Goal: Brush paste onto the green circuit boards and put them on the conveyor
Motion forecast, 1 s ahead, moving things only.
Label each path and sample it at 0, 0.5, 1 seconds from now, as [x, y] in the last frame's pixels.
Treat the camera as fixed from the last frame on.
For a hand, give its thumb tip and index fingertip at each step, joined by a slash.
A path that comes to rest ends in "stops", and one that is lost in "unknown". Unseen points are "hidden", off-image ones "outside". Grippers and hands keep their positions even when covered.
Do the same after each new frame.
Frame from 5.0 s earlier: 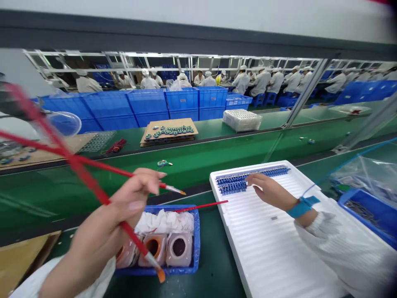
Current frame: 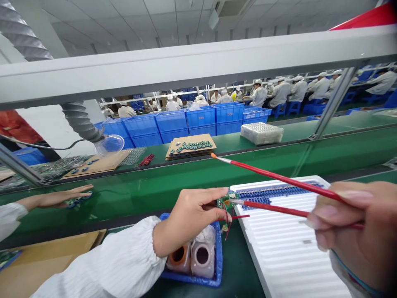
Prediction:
small green circuit board with wires: [226, 203] [225, 204] [227, 211]
left hand: [228, 213]/[230, 192] [228, 215]/[229, 196] [223, 222]/[235, 209]

